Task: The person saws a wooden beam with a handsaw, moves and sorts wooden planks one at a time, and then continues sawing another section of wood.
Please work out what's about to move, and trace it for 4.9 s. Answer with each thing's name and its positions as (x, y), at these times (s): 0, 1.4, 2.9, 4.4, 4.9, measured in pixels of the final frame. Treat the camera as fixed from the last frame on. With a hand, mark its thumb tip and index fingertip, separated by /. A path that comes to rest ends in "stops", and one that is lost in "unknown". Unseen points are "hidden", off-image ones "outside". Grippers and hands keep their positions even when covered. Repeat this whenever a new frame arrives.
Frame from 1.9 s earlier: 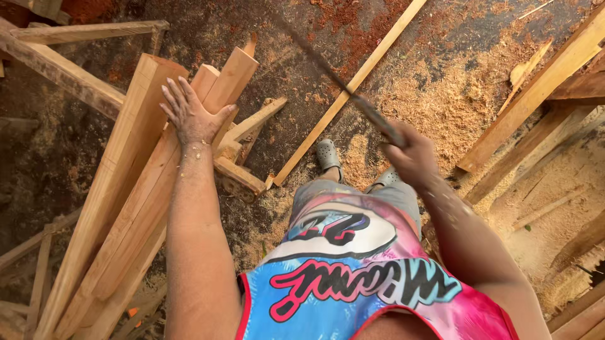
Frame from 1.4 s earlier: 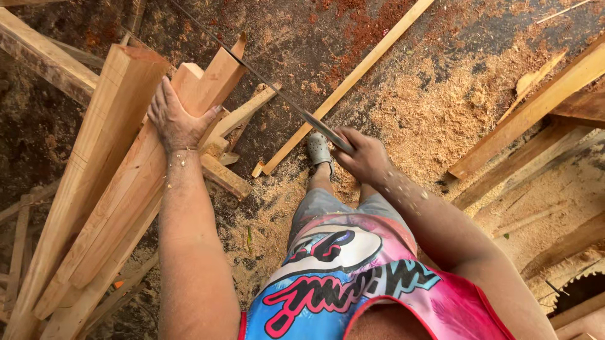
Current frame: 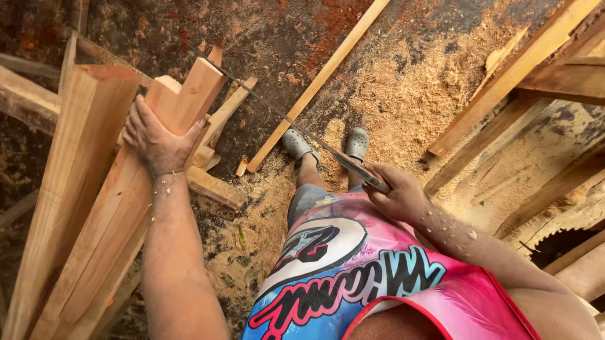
handsaw with reddish wooden handle: (288, 121) (348, 5) outside (130, 335) outside
shorter reddish wooden beam: (132, 198) (132, 198) (130, 227) (145, 223) (145, 223)
left hand: (210, 119)/(138, 91) (225, 101)/(148, 84) (178, 182)/(127, 166) (142, 323)/(145, 332) outside
right hand: (363, 180)/(359, 165) (378, 86)/(380, 96) (231, 75)/(235, 56) (207, 196)/(205, 181) (176, 260)/(178, 247)

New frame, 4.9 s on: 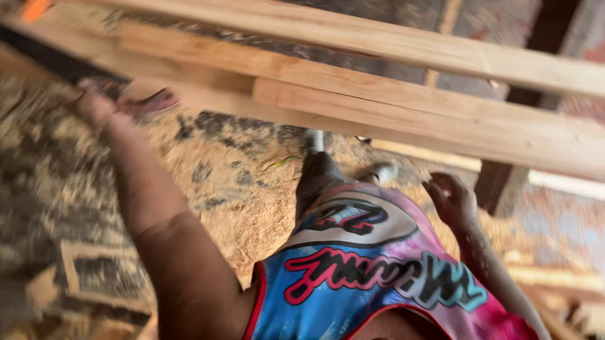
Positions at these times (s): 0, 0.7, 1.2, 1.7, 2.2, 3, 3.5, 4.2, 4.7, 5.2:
handsaw with reddish wooden handle: (61, 64) (93, 89) (86, 77) (98, 81) stops
long narrow reddish plank: (378, 90) (378, 90) (378, 90) (378, 90) (378, 90) (392, 100) (377, 99) (350, 144) (308, 155) (342, 165)
left hand: (74, 66)/(58, 73) (84, 95)/(93, 95) (120, 89)/(89, 90) (418, 121)/(428, 74) (410, 117)/(421, 78) (204, 33)/(153, 57) (162, 32)/(100, 36) (249, 183)/(243, 135) (186, 181)/(198, 164) (206, 164)/(212, 150)
right hand: (425, 183)/(432, 174) (407, 189)/(414, 182) (413, 195)/(421, 190) (451, 192)/(459, 184) (493, 169)/(507, 159) (478, 125)/(494, 114) (470, 137)/(512, 100) (416, 180)/(435, 147) (456, 235)/(443, 221) (525, 199)/(508, 186)

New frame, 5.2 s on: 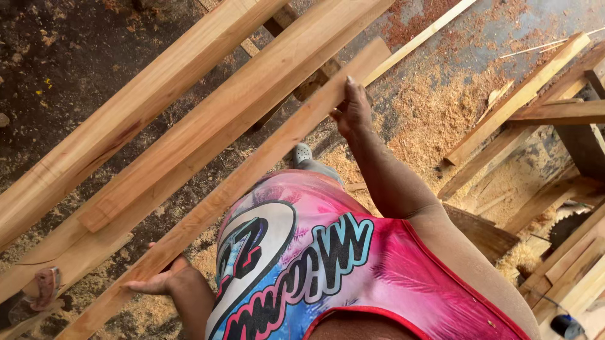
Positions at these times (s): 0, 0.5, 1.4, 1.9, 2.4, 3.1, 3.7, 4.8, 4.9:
long narrow reddish plank: (232, 189) (240, 176) (220, 180) (209, 184) (222, 175) (199, 210) (255, 189) (385, 36) (385, 37)
left hand: (124, 289)/(132, 272) (152, 277)/(159, 258) (165, 232)/(177, 225) (182, 210)/(187, 205) (205, 187)/(198, 189) (226, 195)/(216, 192) (171, 242)/(177, 227) (230, 164)/(230, 161) (230, 166)/(230, 163)
right hand: (355, 80)/(347, 81) (366, 55)/(355, 59) (377, 34)/(362, 38) (374, 30)/(355, 32) (381, 33)/(363, 36) (242, 177)/(237, 160) (313, 156)/(310, 134) (387, 46)/(383, 33) (385, 46)/(378, 32)

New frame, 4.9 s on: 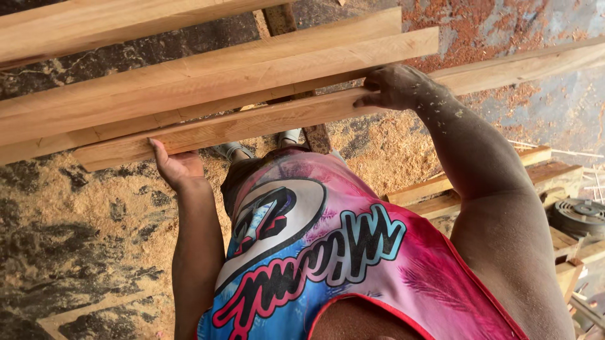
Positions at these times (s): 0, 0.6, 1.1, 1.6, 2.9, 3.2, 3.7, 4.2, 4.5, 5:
long narrow reddish plank: (354, 102) (329, 103) (267, 123) (41, 111) outside outside outside stops
left hand: (151, 142)/(157, 134) (162, 135)/(168, 127) (40, 155)/(63, 147) outside outside outside outside (86, 223)/(74, 214) (173, 247)/(182, 244) (231, 198)/(244, 182)
right hand: (356, 104)/(360, 82) (365, 96)/(363, 75) (309, 144)/(299, 102) (174, 155)/(157, 105) outside outside outside (94, 245)/(116, 208) (187, 239)/(182, 222) outside

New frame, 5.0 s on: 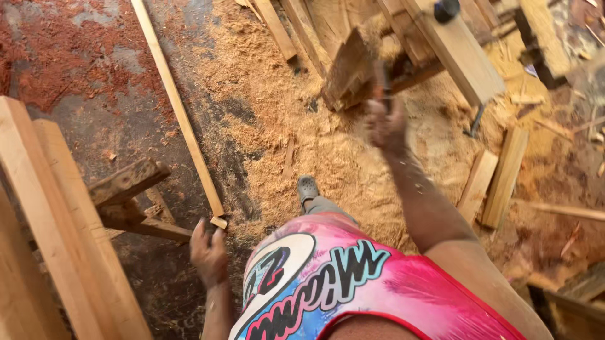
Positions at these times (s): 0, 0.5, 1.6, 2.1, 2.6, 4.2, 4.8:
long pale yellow wood strip: (165, 76) (165, 76) (165, 76) (186, 103) (209, 133) (232, 161) (219, 169)
left hand: (219, 233)/(203, 222) (185, 270)/(162, 275) (132, 164)/(108, 165) unknown
right hand: (372, 103)/(375, 98) (383, 57)/(390, 50) (243, 131)/(255, 128) unknown

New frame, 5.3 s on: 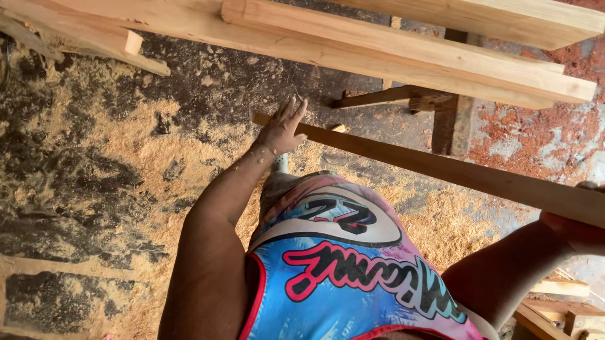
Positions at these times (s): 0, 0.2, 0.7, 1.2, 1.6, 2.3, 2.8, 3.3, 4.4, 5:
long pale yellow wood strip: (510, 186) (530, 187) (525, 160) (347, 96) (333, 73) (377, 99) (402, 90) (423, 83) (502, 68) (524, 74)
left hand: (303, 138)/(302, 99) (338, 119)/(329, 70) (542, 128)/outside (334, 76)/(320, 56) (273, 34)/(267, 31) (306, 80)/(287, 78) (329, 60)/(318, 62) (316, 71)/(321, 74) (370, 78)/(377, 22) (374, 83)/(397, 25)
right hand: outside outside (568, 171)/(549, 151) (391, 139)/(387, 125) (393, 129)/(405, 82) (438, 134)/(447, 111) (458, 134)/(472, 114) (460, 132)/(468, 110) (550, 101)/(574, 105) (548, 112)/(525, 119)

